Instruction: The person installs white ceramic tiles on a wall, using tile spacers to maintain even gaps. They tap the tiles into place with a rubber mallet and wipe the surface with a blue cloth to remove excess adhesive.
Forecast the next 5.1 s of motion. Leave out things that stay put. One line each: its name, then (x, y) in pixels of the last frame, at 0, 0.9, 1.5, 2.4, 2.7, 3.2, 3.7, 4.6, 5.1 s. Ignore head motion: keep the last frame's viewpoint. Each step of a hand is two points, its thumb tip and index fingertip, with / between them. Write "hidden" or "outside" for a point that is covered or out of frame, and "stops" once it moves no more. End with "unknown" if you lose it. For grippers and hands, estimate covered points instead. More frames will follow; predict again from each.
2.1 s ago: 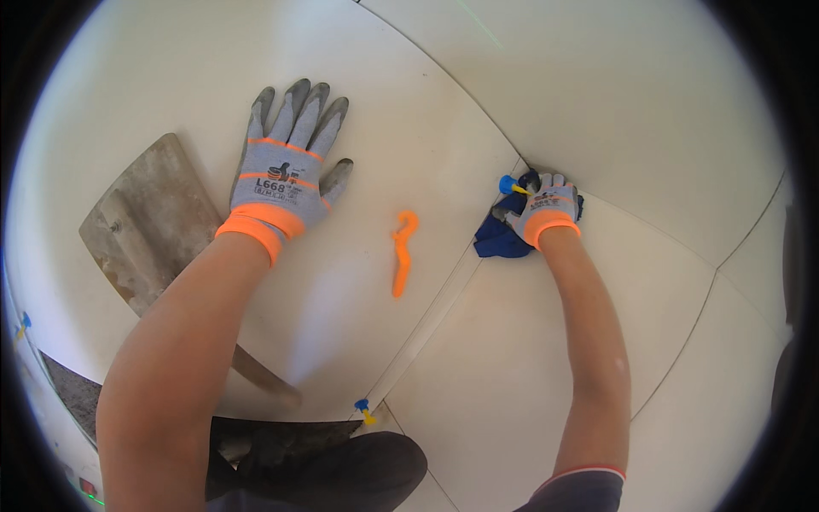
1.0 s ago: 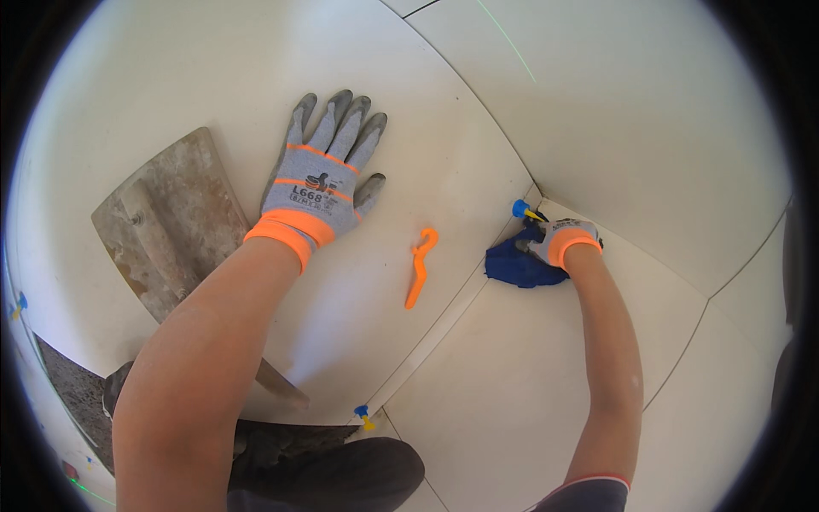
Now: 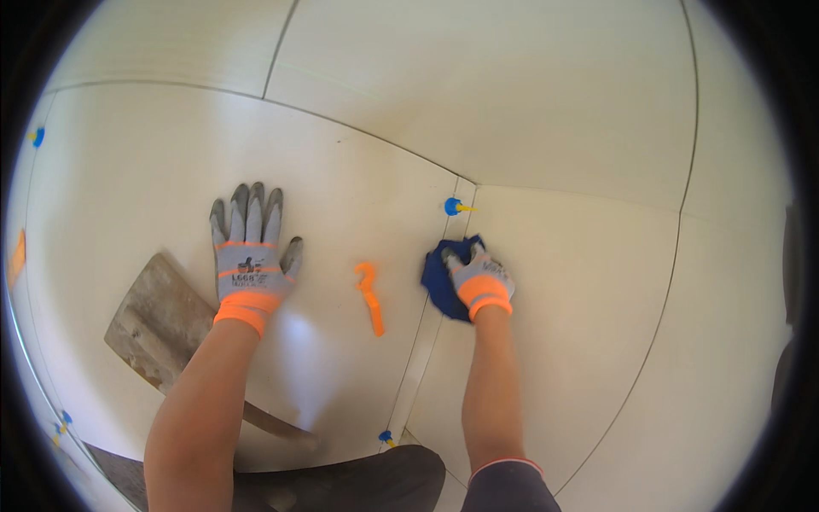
blue cloth: (447, 275) (350, 166) (257, 158) (411, 171) (364, 152) (427, 182) (450, 188) (503, 210) (349, 203)
left hand: (290, 240)/(274, 188) (283, 240)/(265, 189) (284, 248)/(261, 188) (271, 235)/(251, 183) (270, 234)/(252, 180) (270, 236)/(251, 183) (270, 237)/(250, 185) (266, 237)/(246, 186) (273, 236)/(242, 191)
right hand: (449, 259)/(479, 244) (330, 205)/(361, 180) (261, 156)/(277, 121) (480, 167)/(465, 152) (432, 143)/(417, 143) (466, 173)/(473, 195) (443, 183)/(479, 204) (454, 215)/(486, 204) (432, 208)/(431, 215)

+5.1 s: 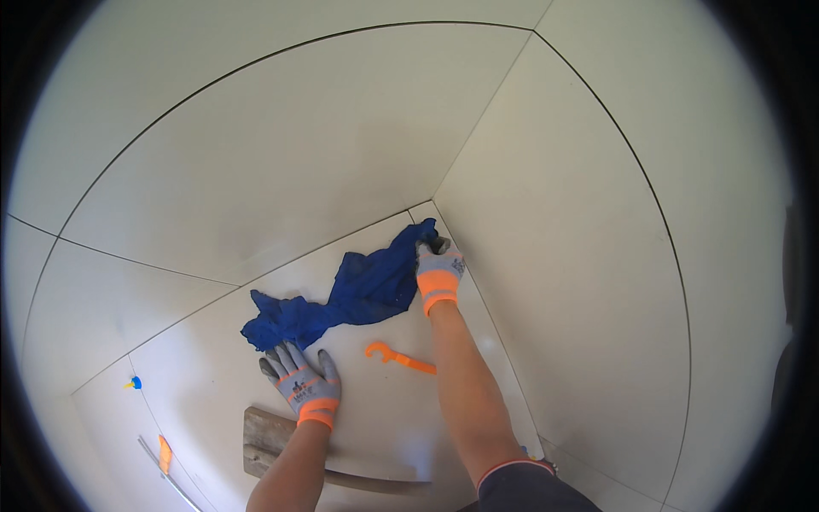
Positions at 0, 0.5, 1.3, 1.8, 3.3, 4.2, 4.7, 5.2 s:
blue cloth: (358, 292) (330, 277) (321, 286) (320, 284) (300, 200) (354, 306) (300, 178) (342, 120)
right hand: (419, 243)/(429, 244) (398, 199)/(408, 199) (366, 221)/(369, 219) (330, 282)/(366, 235) (272, 224)/(270, 184) (383, 251)/(375, 263) (225, 224)/(245, 192) (366, 61)/(351, 16)

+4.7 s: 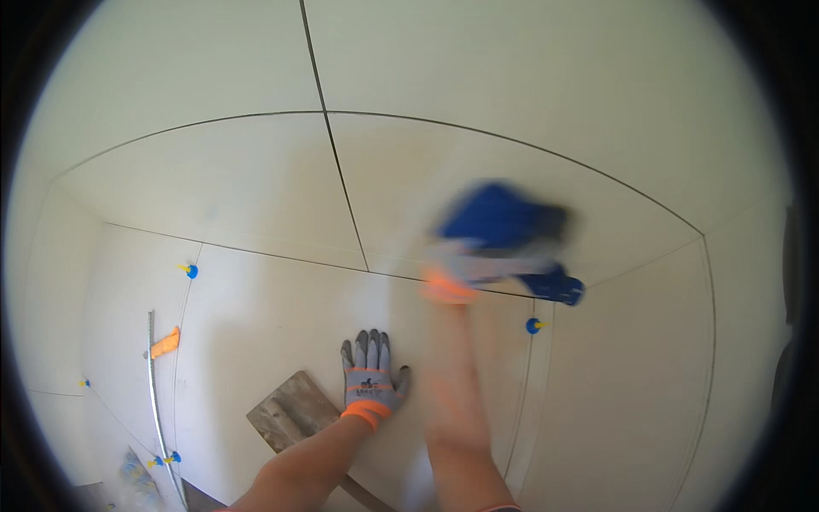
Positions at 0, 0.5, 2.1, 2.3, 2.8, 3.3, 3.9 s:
blue cloth: (504, 225) (586, 213) hidden hidden (590, 264) (749, 246) outside
left hand: (403, 371)/(380, 333) (397, 363)/(372, 326) (402, 354)/(376, 320) (403, 354)/(377, 319) (404, 354)/(378, 318) (405, 350)/(381, 315) (399, 344)/(380, 309)
right hand: (420, 215)/(449, 203) (608, 182)/(625, 151) unknown

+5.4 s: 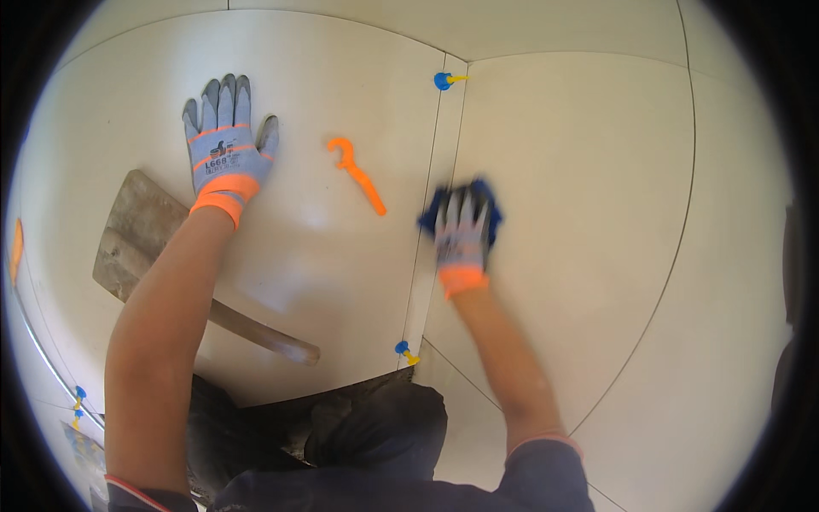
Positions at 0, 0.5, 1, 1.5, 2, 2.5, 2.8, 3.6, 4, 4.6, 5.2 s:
blue cloth: (461, 209) (487, 126) (479, 144) (455, 275) (455, 275) (364, 260) (437, 227) (406, 199) (406, 199) (417, 161) (414, 160)
orange utility knife: hidden hidden hidden hidden hidden (18, 261) hidden (417, 248) (395, 118) (452, 135) (463, 86)
left hand: (261, 120)/(240, 76) (266, 122)/(244, 79) (294, 125)/(263, 84) (317, 139)/(288, 93) unknown
right hand: (443, 233)/(445, 203) (485, 119)/(495, 100) (463, 147)/(470, 131) (429, 257)/(435, 228) (392, 304)/(418, 272) (394, 300)/(407, 290) (602, 230)/(582, 222) (376, 286)/(389, 273) (383, 131)/(393, 154) (467, 138)/(444, 140) (467, 88)/(474, 96)

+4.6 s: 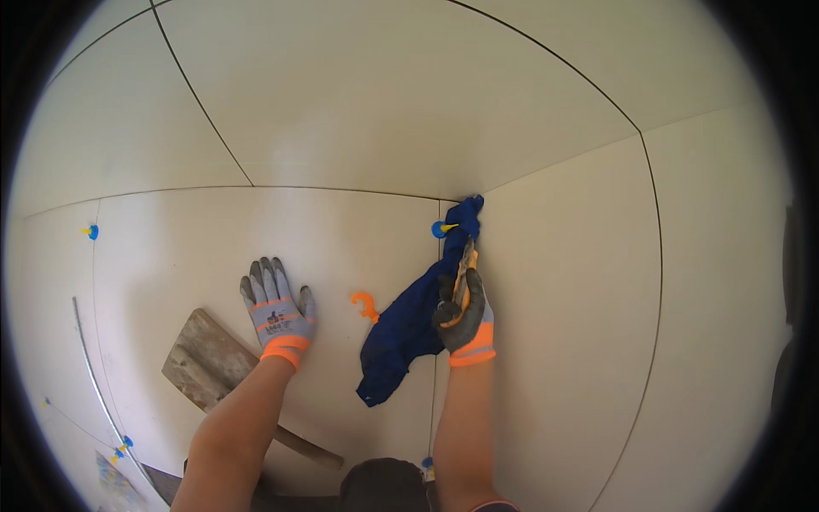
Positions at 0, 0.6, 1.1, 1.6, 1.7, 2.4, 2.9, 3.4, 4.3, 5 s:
orange utility knife: (467, 268) (475, 217) (462, 201) (475, 200) (494, 201) (487, 217) (472, 270) (466, 231) (461, 233) (464, 271)
right hand: (471, 274)/(457, 276) (471, 226)/(481, 229) (460, 209)/(473, 205) (482, 211)/(494, 200) (489, 214)/(502, 205) (474, 235)/(493, 224) (451, 290)/(480, 267) (450, 259)/(466, 238) (443, 263)/(464, 241) (449, 288)/(476, 272)

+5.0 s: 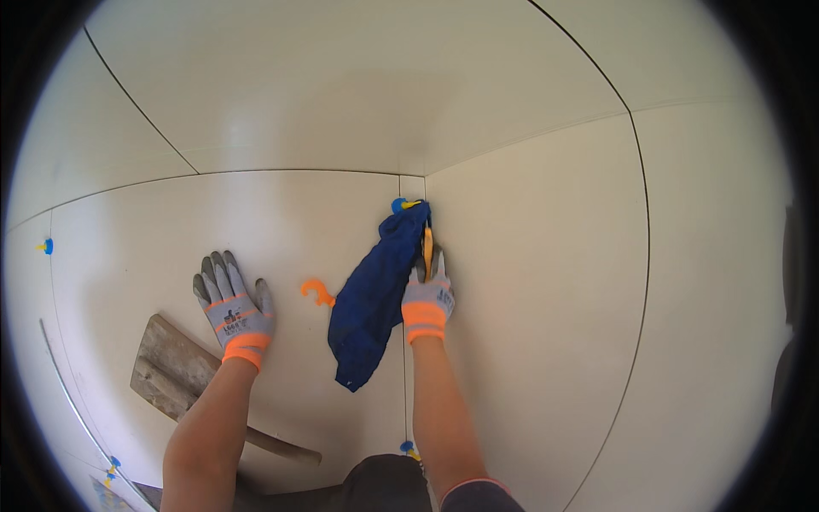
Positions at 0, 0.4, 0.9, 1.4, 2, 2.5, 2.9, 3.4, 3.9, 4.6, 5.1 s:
blue cloth: (376, 292) (374, 293) (373, 288) (365, 296) (371, 293) (371, 303) (366, 292) (373, 293) (363, 287) (370, 305) (391, 321)
orange utility knife: (427, 246) (428, 238) (429, 235) (416, 220) (421, 285) (420, 322) (422, 237) (431, 254) (416, 237) (413, 439) (420, 458)
orange plastic wrench: (320, 293) (320, 293) (320, 293) (320, 293) (320, 293) (320, 293) (320, 293) (320, 293) (320, 293) (320, 293) (414, 290)
right hand: (412, 267)/(440, 247) (411, 253)/(440, 240) (411, 263)/(439, 242) (400, 257)/(427, 231) (405, 315)/(433, 290) (407, 342)/(416, 327) (403, 261)/(433, 244) (407, 280)/(432, 258) (396, 268)/(425, 248) (398, 460)/(419, 443) (405, 479)/(430, 462)

